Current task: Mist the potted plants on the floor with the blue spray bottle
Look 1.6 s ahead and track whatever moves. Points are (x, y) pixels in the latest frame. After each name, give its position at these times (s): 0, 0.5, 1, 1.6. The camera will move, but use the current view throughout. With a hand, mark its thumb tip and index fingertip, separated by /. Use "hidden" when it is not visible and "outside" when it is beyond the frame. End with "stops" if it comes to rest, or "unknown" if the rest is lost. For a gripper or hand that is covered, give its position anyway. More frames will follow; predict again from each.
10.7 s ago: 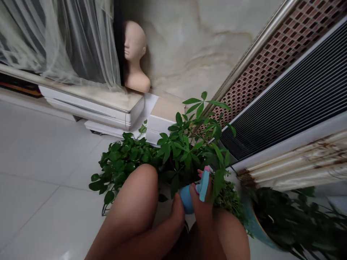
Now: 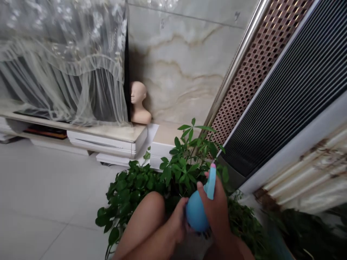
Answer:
blue spray bottle: (199, 207) (201, 194) (204, 204) (202, 213)
left hand: (189, 194)/(201, 198) (191, 187)/(201, 191) (192, 195)/(205, 202) (191, 203)/(205, 214)
right hand: (199, 180)/(206, 170) (204, 173)/(207, 163) (206, 180)/(209, 173) (206, 185)/(207, 181)

